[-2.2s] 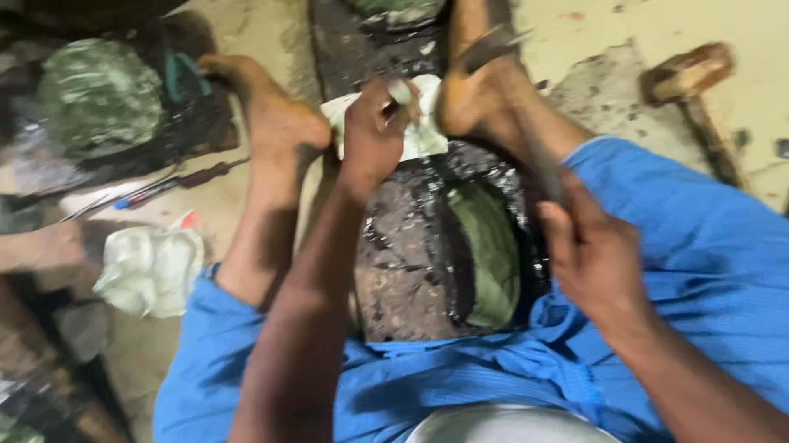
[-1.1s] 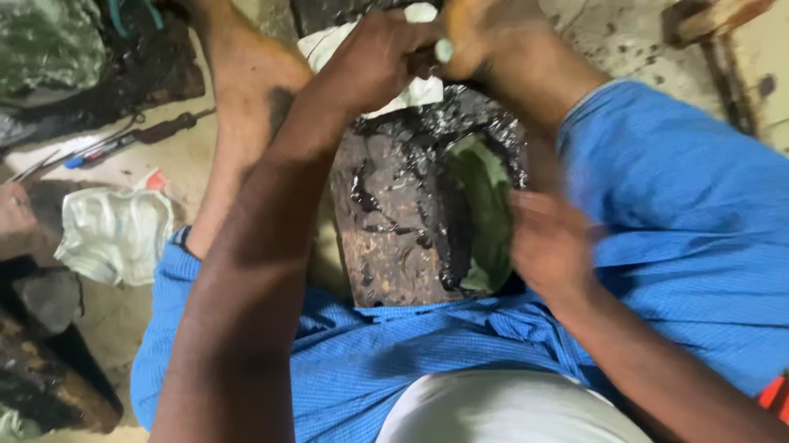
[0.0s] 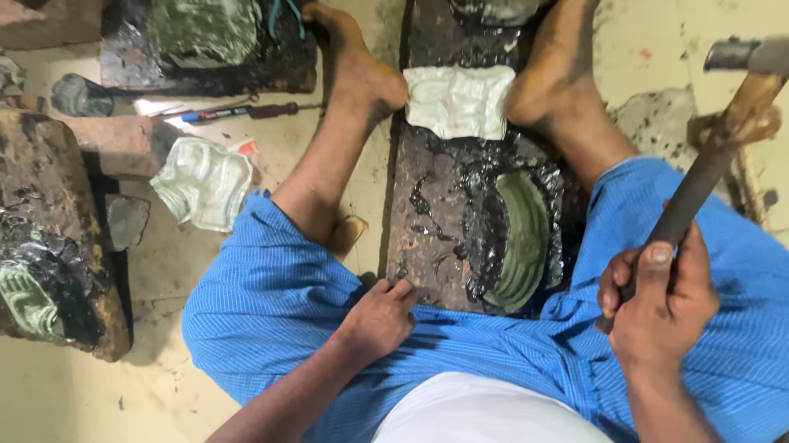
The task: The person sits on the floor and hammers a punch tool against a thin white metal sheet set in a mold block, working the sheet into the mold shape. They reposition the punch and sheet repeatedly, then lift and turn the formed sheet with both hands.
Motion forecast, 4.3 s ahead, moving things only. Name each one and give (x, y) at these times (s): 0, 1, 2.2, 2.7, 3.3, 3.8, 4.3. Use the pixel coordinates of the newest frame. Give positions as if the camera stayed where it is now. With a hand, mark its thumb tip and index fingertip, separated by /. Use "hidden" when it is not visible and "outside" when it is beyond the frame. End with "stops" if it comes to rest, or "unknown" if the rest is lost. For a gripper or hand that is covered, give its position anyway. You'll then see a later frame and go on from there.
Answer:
hammer with dark wooden handle: (705, 172) (533, 126) (568, 72) (612, 51) (694, 108) outside (523, 66)
small punch tool: (410, 250) (449, 121) (460, 118) (452, 122) (468, 124) (451, 122) (453, 120)
left hand: (407, 328)/(402, 324) (464, 131)/(459, 117) (487, 119)/(475, 104) (474, 127)/(469, 106) (486, 129)/(477, 106) (485, 119)/(470, 109) (485, 114)/(476, 104)
right hand: (661, 243)/(666, 207) (588, 187)/(587, 125) (646, 116)/(651, 90) (668, 148)/(677, 89) (662, 166)/(673, 131) (557, 96)/(547, 42) (585, 95)/(563, 48)

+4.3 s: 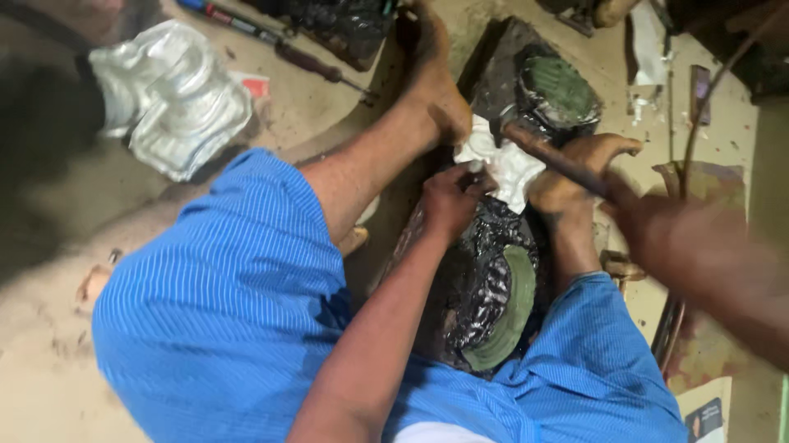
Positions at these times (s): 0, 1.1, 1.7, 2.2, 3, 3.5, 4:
hammer with dark wooden handle: (573, 170) (689, 168) (635, 225) (594, 306) (515, 235) (577, 288) (633, 345)
small punch tool: (470, 172) (480, 179) (490, 186) (487, 146) (488, 173) (505, 178) hidden
left hand: (490, 180)/(484, 166) (496, 190)/(489, 172) (496, 195)/(500, 175) (508, 168)/(511, 139) (483, 195)/(480, 172) (501, 195)/(499, 175) unknown
right hand: (613, 219)/(611, 175) (650, 239)/(662, 218) (618, 281)/(630, 260) (571, 358)/(571, 337) (535, 303)/(524, 298) (565, 320)/(550, 311) (596, 380)/(580, 377)

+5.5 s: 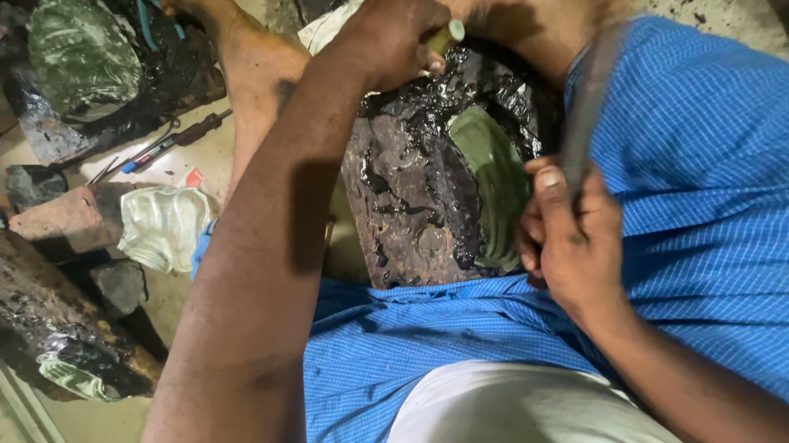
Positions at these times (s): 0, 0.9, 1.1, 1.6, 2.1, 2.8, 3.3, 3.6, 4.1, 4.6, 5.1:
hammer with dark wooden handle: (589, 105) (690, 94) (550, 98) (498, 124) (554, 101) (566, 90) (565, 57) (567, 50) (728, 88) outside outside
small punch tool: (444, 38) (446, 41) (443, 45) (431, 58) outside (408, 9) (447, 25) (449, 31) (456, 43) (460, 46) (306, 205)
left hand: (441, 66)/(433, 38) (442, 62)/(440, 38) (436, 74)/(436, 43) (424, 68)/(439, 42) (419, 21)/outside (419, 24)/outside (445, 41)/(455, 11) (444, 53)/(460, 14) (430, 59)/(457, 33) (434, 62)/(461, 42) (313, 202)/(309, 191)
right hand: (524, 177)/(515, 183) (554, 173)/(550, 181) (534, 189)/(535, 194) (515, 202)/(513, 207) (523, 203)/(523, 208) (557, 187)/(555, 189) (582, 137)/(616, 134) (615, 124)/(639, 127) (626, 120)/(635, 158) (608, 123)/(623, 124) outside

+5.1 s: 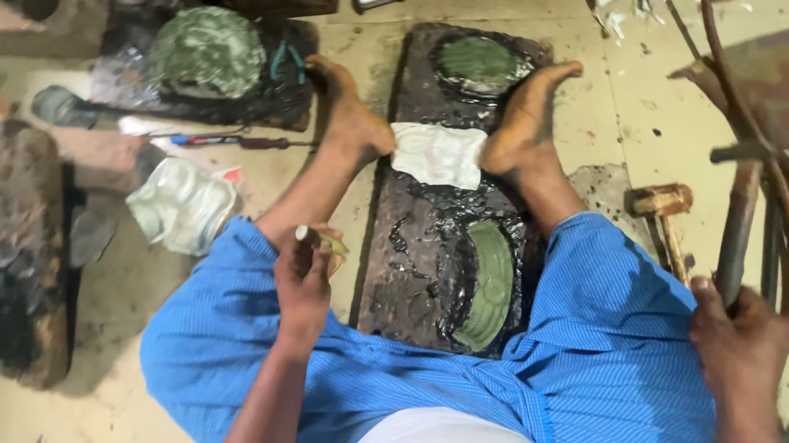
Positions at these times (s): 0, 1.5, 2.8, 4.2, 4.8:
hammer with dark wooden handle: (740, 221) (555, 189) (546, 195) (512, 215) (616, 225)
small punch tool: (318, 239) (443, 121) (479, 141) (456, 227) (379, 361)
left hand: (327, 239)/(326, 229) (462, 139)/(453, 123) (471, 150)/(486, 133) (456, 167)/(461, 165) (340, 210)/(348, 201)
right hand: (698, 286)/(702, 310) (554, 240)/(574, 240) (534, 248)/(539, 253) (529, 267)/(535, 272) (571, 162)/(583, 171)

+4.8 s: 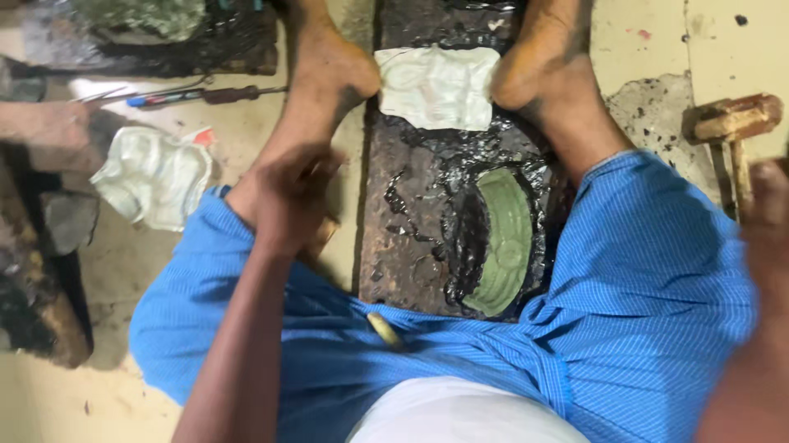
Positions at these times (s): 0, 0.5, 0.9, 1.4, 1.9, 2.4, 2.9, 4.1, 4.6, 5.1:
hammer with dark wooden handle: (665, 153) outside (788, 157) (772, 160) stops
small punch tool: (385, 330) (408, 330) (424, 314) (416, 324) (416, 324) hidden hidden hidden hidden hidden
thin white embossed metal sheet: (436, 87) (436, 87) (436, 87) (436, 87) (436, 87) (436, 87) (453, 142) (469, 141) (460, 140) (472, 139)
dark wooden block with green molds: (454, 148) (454, 148) (454, 148) (454, 148) (469, 135) (494, 170) stops
left hand: (328, 169)/(335, 157) (398, 318)/(407, 296) (423, 305)/(420, 287) (426, 293)/(416, 257) (431, 252)/(395, 211) (452, 325)/(431, 277) (410, 170)/(400, 155) (391, 155)/(384, 144) (422, 161)/(412, 145) (434, 162)/(425, 141)
right hand: (612, 85)/(629, 95) (755, 139)/(779, 139) unknown

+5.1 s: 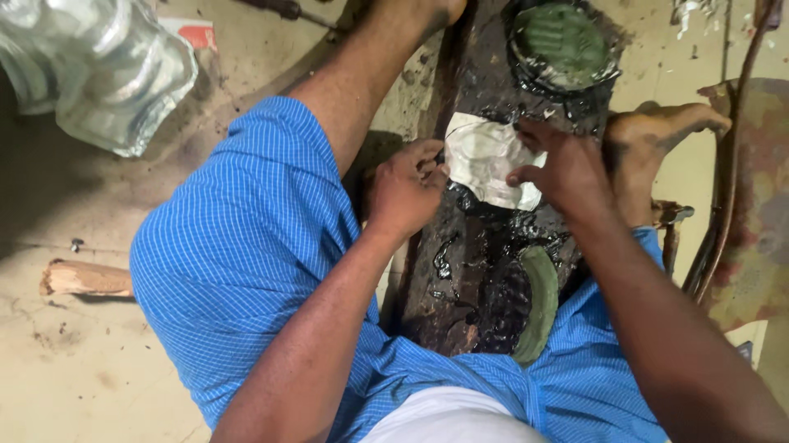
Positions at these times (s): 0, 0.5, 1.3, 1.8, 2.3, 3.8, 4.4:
thin white embossed metal sheet: (493, 161) (488, 158) (466, 158) (461, 159) (459, 155) (457, 70) (460, 151)
left hand: (444, 170)/(438, 145) (429, 172)/(420, 131) (457, 202)/(476, 136) (447, 204)/(471, 136) (430, 193)/(464, 113) (430, 135)/(465, 35) (424, 194)/(474, 127)
right hand: (511, 184)/(525, 119) (631, 246)/(681, 219) (589, 313)/(601, 310) (571, 306)/(582, 305) (567, 296)/(575, 294) (569, 290)/(579, 290) (572, 293)/(581, 292)

